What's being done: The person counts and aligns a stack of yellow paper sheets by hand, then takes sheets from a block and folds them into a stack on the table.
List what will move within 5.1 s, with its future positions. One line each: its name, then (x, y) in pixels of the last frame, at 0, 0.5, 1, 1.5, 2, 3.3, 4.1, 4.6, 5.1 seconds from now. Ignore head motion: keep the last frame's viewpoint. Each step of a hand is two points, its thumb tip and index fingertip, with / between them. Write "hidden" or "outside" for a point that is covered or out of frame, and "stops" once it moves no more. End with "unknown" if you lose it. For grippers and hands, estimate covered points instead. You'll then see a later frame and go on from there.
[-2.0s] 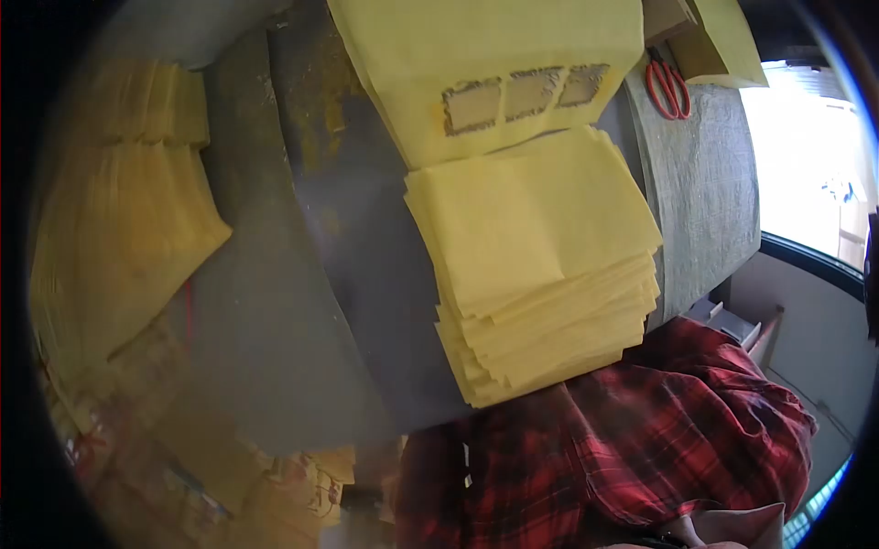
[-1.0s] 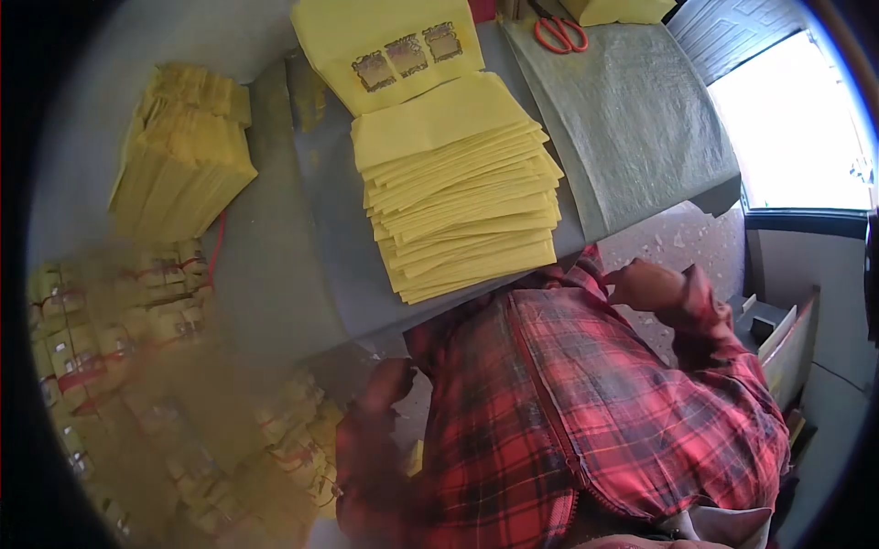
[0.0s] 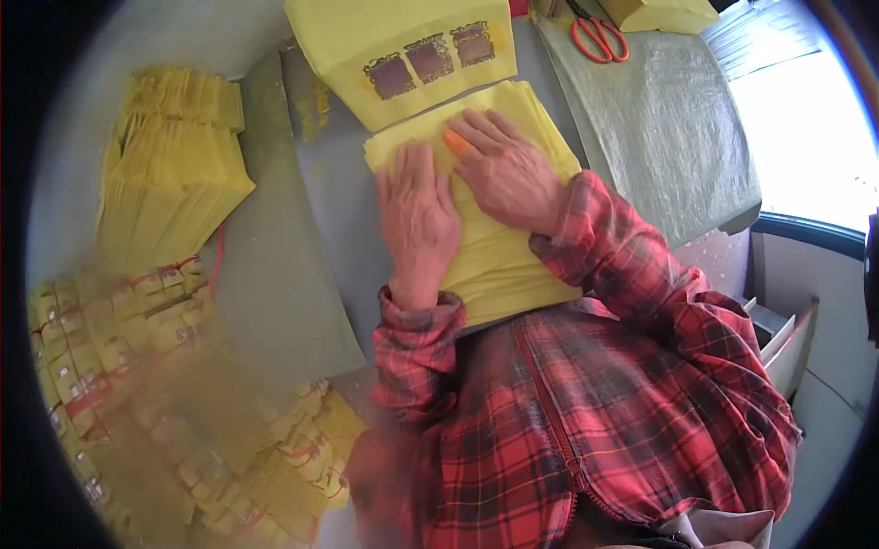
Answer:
stack of folded yellow paper sheets: (478, 220) (481, 204) (482, 206) (472, 201) (471, 185) (461, 258) (422, 312) (450, 299) (479, 227)
left hand: (447, 175)/(429, 143) (412, 213)/(397, 184) (493, 327)/(497, 306) (495, 308)/(503, 297) (491, 265)/(500, 252) (423, 316)/(385, 299) (425, 391)/(414, 364) (438, 400)/(406, 375) (415, 309)/(365, 232)
right hand: (466, 171)/(451, 137) (499, 164)/(481, 131) (440, 142)/(431, 115) (434, 143)/(432, 112) (440, 159)/(440, 132) (484, 277)/(470, 239) (450, 350)/(423, 316) (540, 334)/(516, 237) (579, 250)/(557, 137)

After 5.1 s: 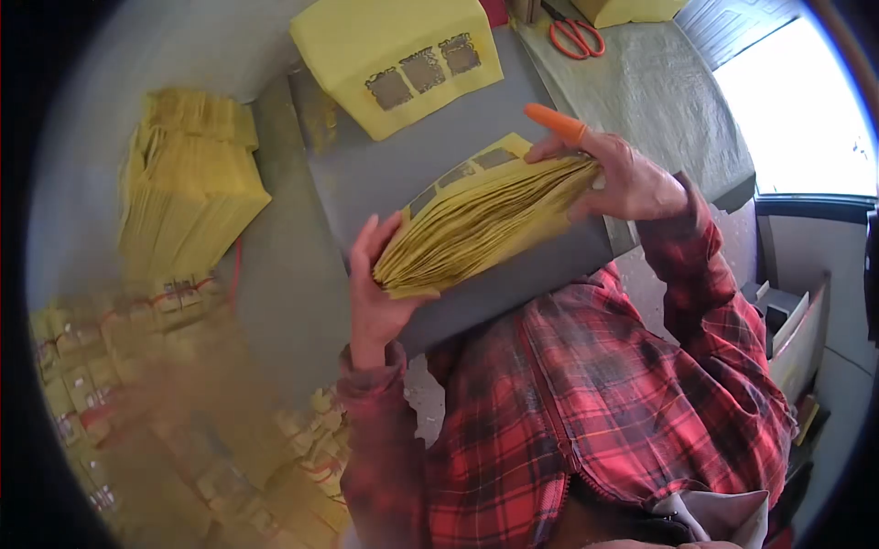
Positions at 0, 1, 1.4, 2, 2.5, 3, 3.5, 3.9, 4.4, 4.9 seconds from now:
stack of folded yellow paper sheets: (481, 220) (464, 233) (471, 212) (465, 180) (508, 287) (498, 256) (500, 259) (499, 272) (481, 262) (479, 251)
left hand: (422, 288)/(374, 221) (440, 288)/(413, 248) (434, 262)/(410, 225) (392, 232)/(383, 203) (406, 313)/(424, 292) (381, 289)/(383, 263) (332, 276)/(371, 216) (343, 248)/(375, 204) (336, 237)/(389, 195) (330, 226)/(391, 181)
right hand: (567, 219)/(533, 120) (537, 212)/(491, 183) (542, 179)/(494, 158) (529, 132)/(462, 93) (520, 196)/(492, 184) (589, 127)/(525, 147) (577, 126)/(518, 138) (561, 152)/(517, 136) (477, 333)/(428, 258) (485, 359)/(429, 292)

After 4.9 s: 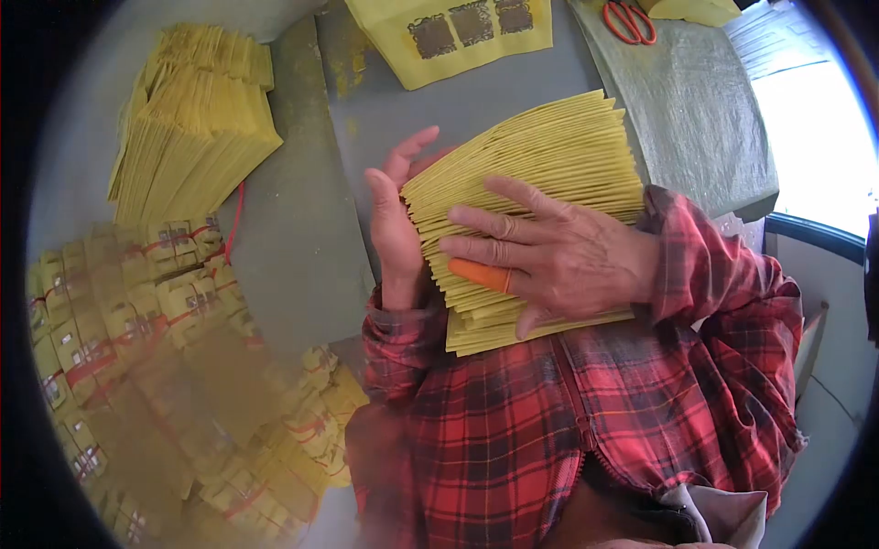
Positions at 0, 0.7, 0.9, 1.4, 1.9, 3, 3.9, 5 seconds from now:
stack of folded yellow paper sheets: (525, 220) (557, 225) (556, 224) (558, 226) (557, 226) (522, 213) (550, 228) (584, 262)
left hand: (358, 172)/(431, 131) (362, 191)/(437, 151) (352, 199)/(421, 150) (347, 190)/(428, 144) (355, 186)/(435, 146) (377, 205)/(447, 163) (391, 213)/(451, 169) (540, 342)/(535, 235)
right hand: (516, 337)/(462, 258) (638, 69)/(577, 79) (638, 89)/(566, 102) (638, 77)/(572, 96) (628, 86)/(571, 111) (583, 341)/(547, 219) (624, 130)/(593, 58) (616, 341)/(581, 309)

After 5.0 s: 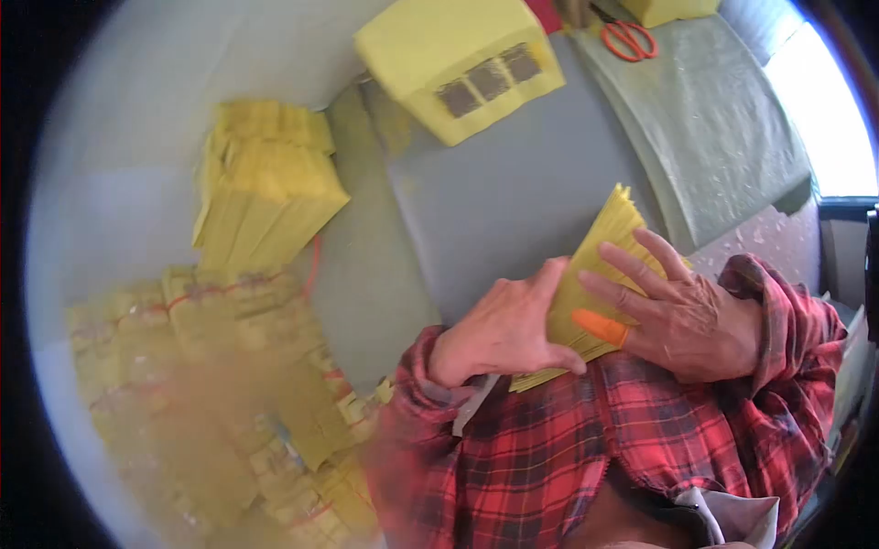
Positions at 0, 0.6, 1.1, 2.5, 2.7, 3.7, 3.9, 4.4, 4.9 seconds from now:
stack of folded yellow paper sheets: (604, 281) (606, 284) (601, 307) (530, 189) (556, 179) (551, 290) (563, 262) (559, 264) (552, 281)
left hand: (572, 357)/(561, 263) (588, 369)/(562, 273) (602, 369)/(582, 281) (540, 255)/(521, 215) (512, 224)/(480, 173) (468, 297)/(447, 263) (476, 323)/(458, 282) (441, 301)/(441, 246) (419, 277)/(451, 227)
right hand: (639, 352)/(603, 324) (637, 354)/(612, 330) (620, 292)/(587, 263) (601, 235)/(571, 183) (629, 204)/(602, 140) (634, 205)/(600, 174) (637, 204)/(596, 182) (611, 176)/(577, 156) (589, 215)/(573, 170)

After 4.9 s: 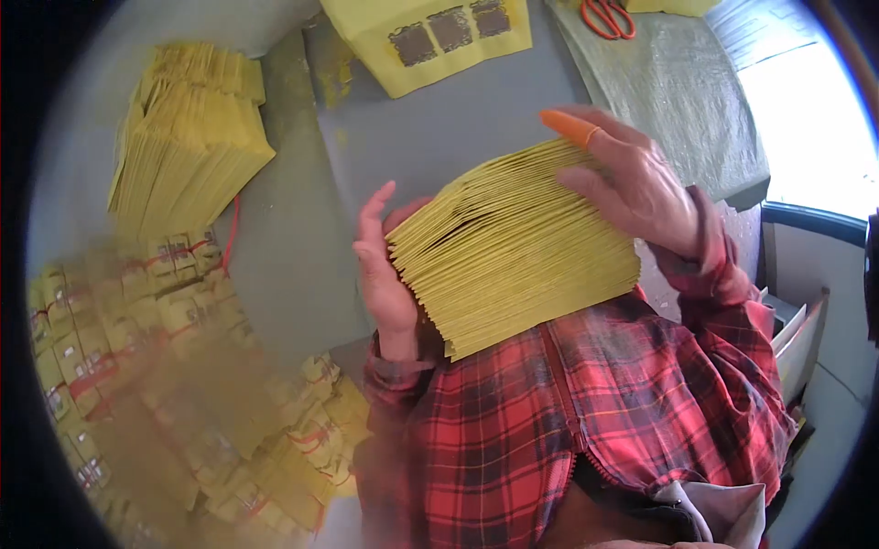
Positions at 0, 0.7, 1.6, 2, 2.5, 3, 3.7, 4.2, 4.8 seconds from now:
stack of folded yellow paper sheets: (511, 250) (502, 220) (529, 233) stops
left hand: (352, 240)/(390, 183) (346, 234)/(402, 181) (354, 238)/(414, 189) (342, 238)/(405, 183) (350, 239)/(413, 191) (350, 241)/(415, 191) (348, 236)/(409, 195) (376, 236)/(409, 196) (379, 234)/(412, 196)
right hand: (561, 178)/(545, 128) (490, 334)/(430, 259) (576, 112)/(531, 72) (590, 107)/(543, 96) (578, 172)/(561, 112) (587, 183)/(565, 115) (612, 177)/(599, 125) (605, 189)/(581, 162) (596, 198)/(572, 163)

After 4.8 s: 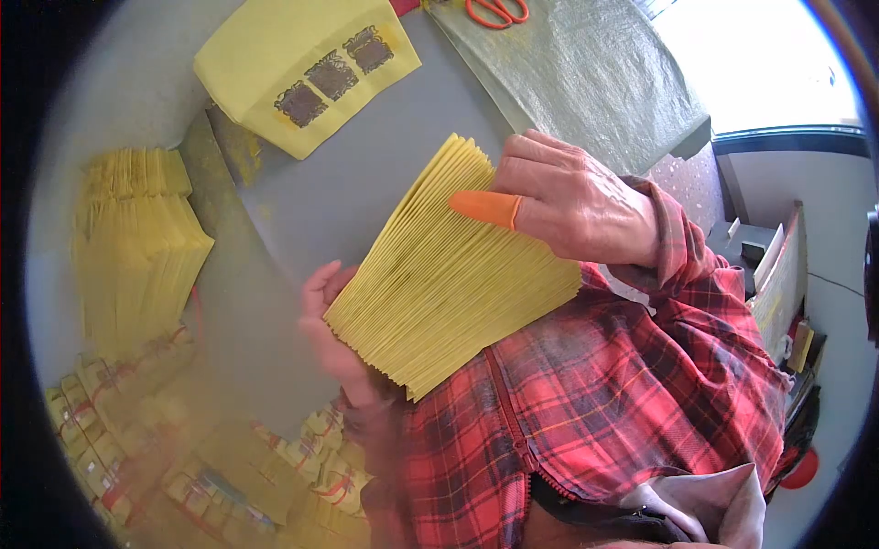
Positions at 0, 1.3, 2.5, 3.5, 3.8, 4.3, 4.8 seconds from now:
left hand: (312, 310)/(333, 262) (298, 311)/(334, 262) (282, 323)/(291, 254) (294, 323)/(332, 253) (296, 325)/(339, 258) (304, 314)/(326, 259) unknown
right hand: (502, 220)/(463, 195) (411, 12)/(401, 23) (450, 98)/(419, 154) (476, 185)/(443, 130) (481, 185)/(446, 125) (496, 148)/(456, 118) (496, 163)/(476, 151)

